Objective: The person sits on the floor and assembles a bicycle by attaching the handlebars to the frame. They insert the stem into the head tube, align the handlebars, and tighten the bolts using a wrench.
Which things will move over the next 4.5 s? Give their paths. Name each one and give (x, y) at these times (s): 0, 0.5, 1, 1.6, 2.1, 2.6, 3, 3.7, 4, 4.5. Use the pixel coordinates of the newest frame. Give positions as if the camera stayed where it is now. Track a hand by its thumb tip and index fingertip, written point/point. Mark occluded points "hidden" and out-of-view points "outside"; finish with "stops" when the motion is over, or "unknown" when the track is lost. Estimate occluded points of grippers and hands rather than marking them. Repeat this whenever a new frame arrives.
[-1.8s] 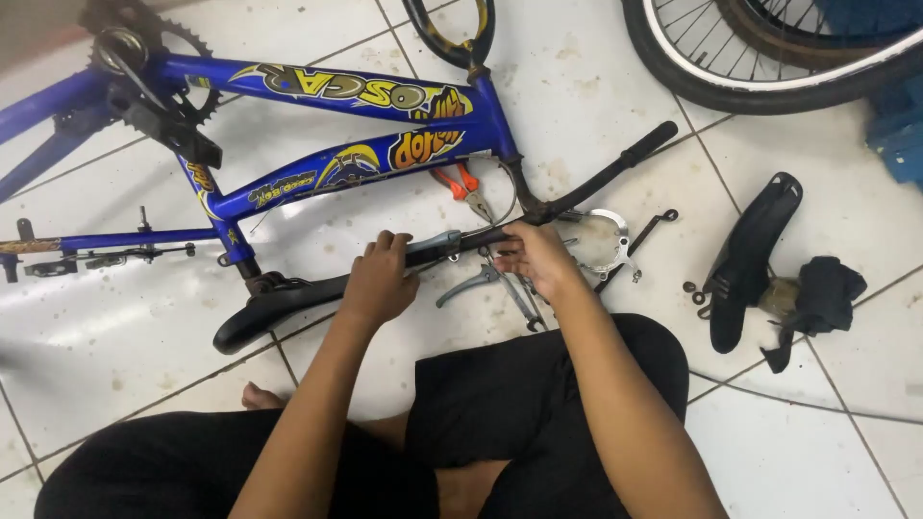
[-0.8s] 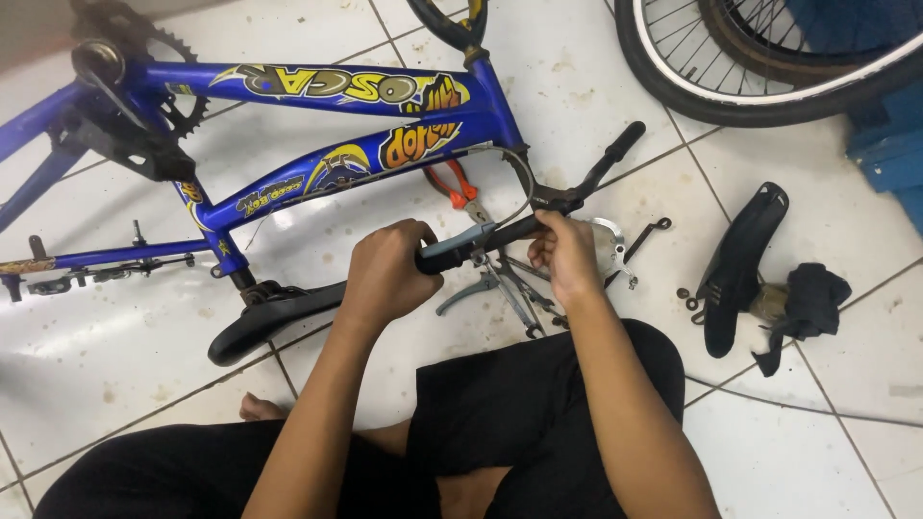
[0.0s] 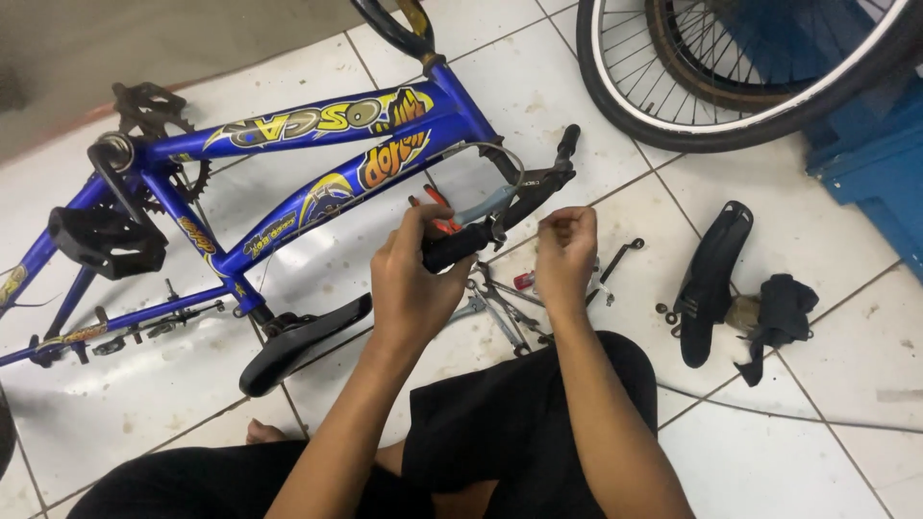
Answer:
blue bicycle frame with handlebar and saddle: (320, 202) (349, 195) (339, 186) (345, 160) (356, 181) (365, 190) (375, 195) (363, 194) (348, 184) (346, 182)
left hand: (470, 261)/(451, 213) (526, 227)/(520, 180) (358, 254)/(302, 192) (327, 225)/(312, 191) (328, 230)/(316, 198) (336, 240)/(327, 207) (340, 240)/(331, 205) (332, 239)/(322, 206) (325, 235)/(314, 204) (322, 236)/(309, 205)
right hand: (543, 226)/(554, 217) (507, 162)/(516, 146) (543, 135)/(539, 84) outside outside (588, 75)/(623, 31) (498, 207)/(553, 196) (493, 188)/(513, 167) (479, 168)/(491, 157) (476, 163)/(487, 144)

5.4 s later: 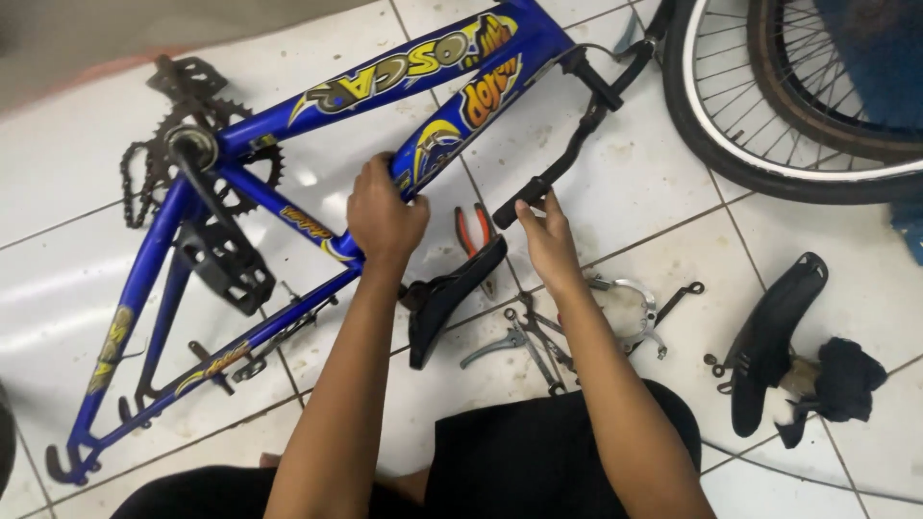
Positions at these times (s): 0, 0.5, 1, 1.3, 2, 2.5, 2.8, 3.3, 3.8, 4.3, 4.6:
blue bicycle frame with handlebar and saddle: (433, 147) (425, 159) (418, 158) (411, 153) (404, 159) (409, 154) (404, 157) (401, 146) (399, 145) (409, 142) (411, 141)
left hand: (416, 202)/(392, 158) (316, 344)/(280, 280) (307, 335)/(291, 327) (302, 349)/(285, 319) (300, 345)/(300, 292) (299, 343)/(300, 299) (319, 311)/(276, 289) (375, 238)/(357, 236) (352, 235)/(347, 240) stops
right hand: (518, 199)/(541, 183) (424, 294)/(507, 265) (432, 281)/(486, 268) (430, 281)/(487, 266) (391, 227)/(393, 231) (388, 226)/(384, 232) (381, 230)/(378, 238) (401, 232)/(392, 222) (482, 134)/(485, 135) (488, 175)/(497, 176) (486, 174)/(494, 178)

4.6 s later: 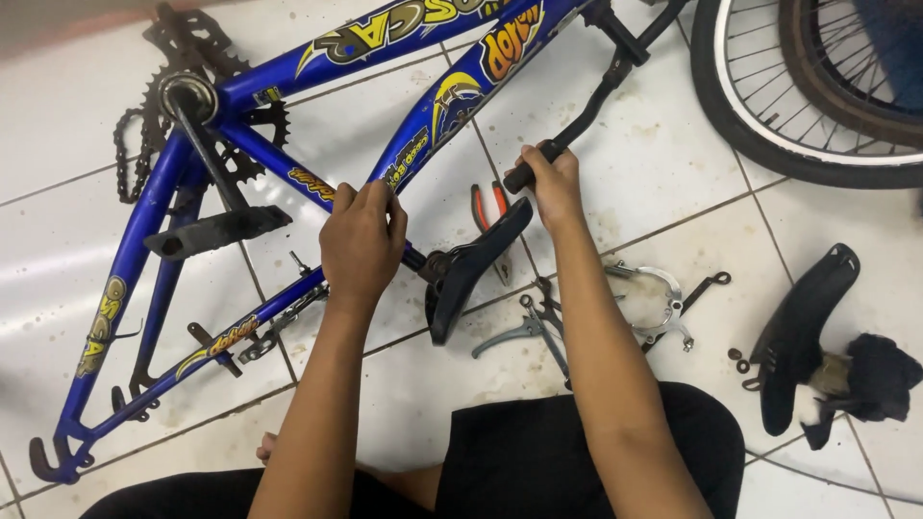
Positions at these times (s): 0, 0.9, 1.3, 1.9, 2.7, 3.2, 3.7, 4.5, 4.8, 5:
blue bicycle frame with handlebar and saddle: (453, 105) (447, 131) (446, 119) (447, 92) (443, 110) (444, 112) (440, 107) stops
left hand: (388, 203)/(387, 208) (446, 160)/(401, 126) (449, 156)/(397, 116) (447, 145)/(388, 105) (408, 209)/(391, 174) (395, 201)/(387, 199) (396, 202)/(390, 204) (393, 205)/(385, 203) (395, 197)/(388, 196) (392, 196)/(385, 199)
right hand: (525, 145)/(532, 150) (641, 44)/(644, 39) outside outside (468, 196)/(514, 144) (475, 181)/(485, 159) (426, 152)/(427, 160) (424, 157)/(418, 169) stops

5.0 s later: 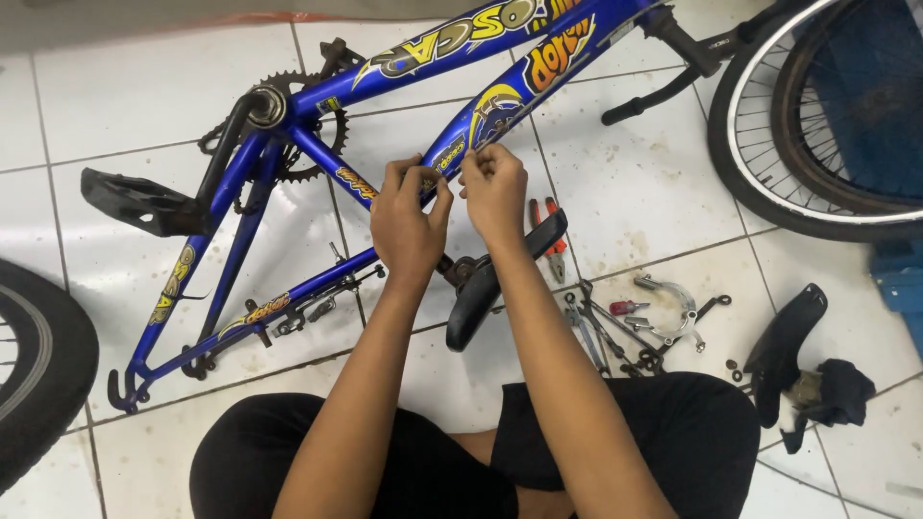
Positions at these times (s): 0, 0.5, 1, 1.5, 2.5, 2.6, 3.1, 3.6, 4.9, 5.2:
left hand: (444, 183)/(437, 186) (444, 184)/(438, 189) (444, 187)/(438, 189) (438, 195)/(434, 198) (429, 191)/(430, 193) (431, 192)/(429, 190) (435, 191)/(439, 188) (443, 195)/(437, 183) (426, 190)/(426, 193) (384, 191)/(386, 184)
right hand: (471, 156)/(464, 165) (472, 157)/(466, 168) (464, 172)/(455, 180) (469, 177)/(470, 154) (458, 164)/(462, 157) stops

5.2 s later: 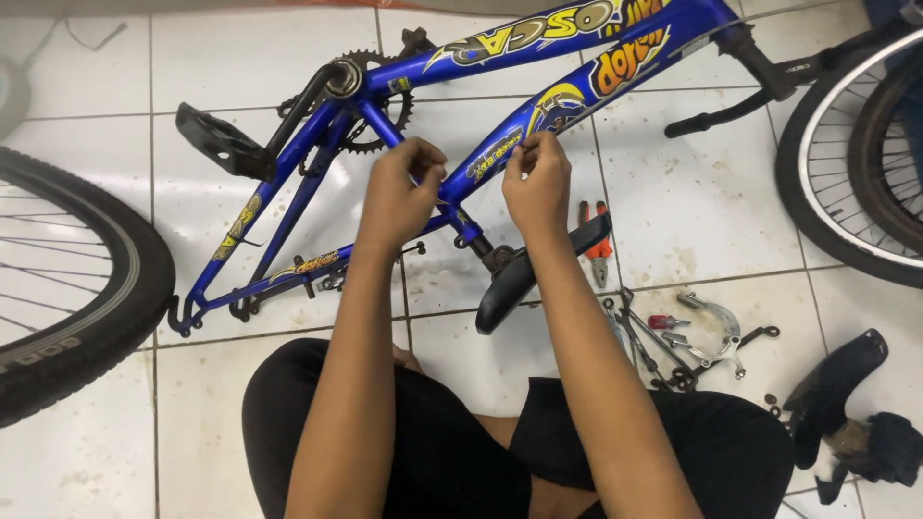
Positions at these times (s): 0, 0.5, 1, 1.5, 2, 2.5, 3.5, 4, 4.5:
left hand: (442, 170)/(444, 163) (469, 208)/(457, 193) (483, 183)/(473, 200) (477, 182)/(471, 201) (494, 212)/(445, 141) (496, 210)/(463, 158) (380, 221)/(374, 223) (483, 198)/(475, 193) (400, 216)/(399, 196)
right hand: (519, 152)/(523, 148) (522, 152)/(520, 147) (522, 153)/(520, 147) (518, 149)/(518, 149) (520, 147)/(522, 145) (518, 150)/(521, 147) (522, 163)/(519, 151) (511, 170)/(514, 164) (512, 172)/(512, 168)

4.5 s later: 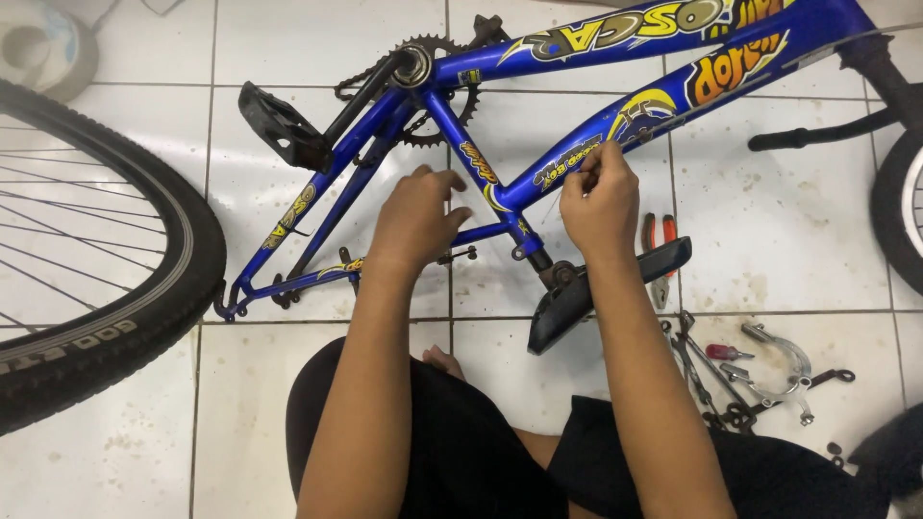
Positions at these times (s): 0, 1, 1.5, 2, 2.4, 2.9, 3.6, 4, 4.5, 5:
blue bicycle frame with handlebar and saddle: (639, 117) (639, 117) (631, 119) (625, 131) (616, 139) (612, 141) (607, 172) (602, 188) (606, 199) (579, 198)
left hand: (460, 215)/(460, 193) (527, 190)/(492, 174) (592, 276)/(536, 151) (576, 237)/(544, 145) (581, 204)/(548, 147) (561, 191)/(545, 169) (552, 214)/(545, 182) (548, 220)/(547, 191) (545, 229)/(546, 200) (518, 228)/(519, 197)
right hand: (584, 175)/(585, 170) (580, 175)/(582, 172) (578, 183)/(576, 176) (747, 166)/(760, 140) outside outside (872, 197)/(869, 176) (829, 235)/(841, 212) (817, 263)/(823, 239) (745, 271)/(746, 254)

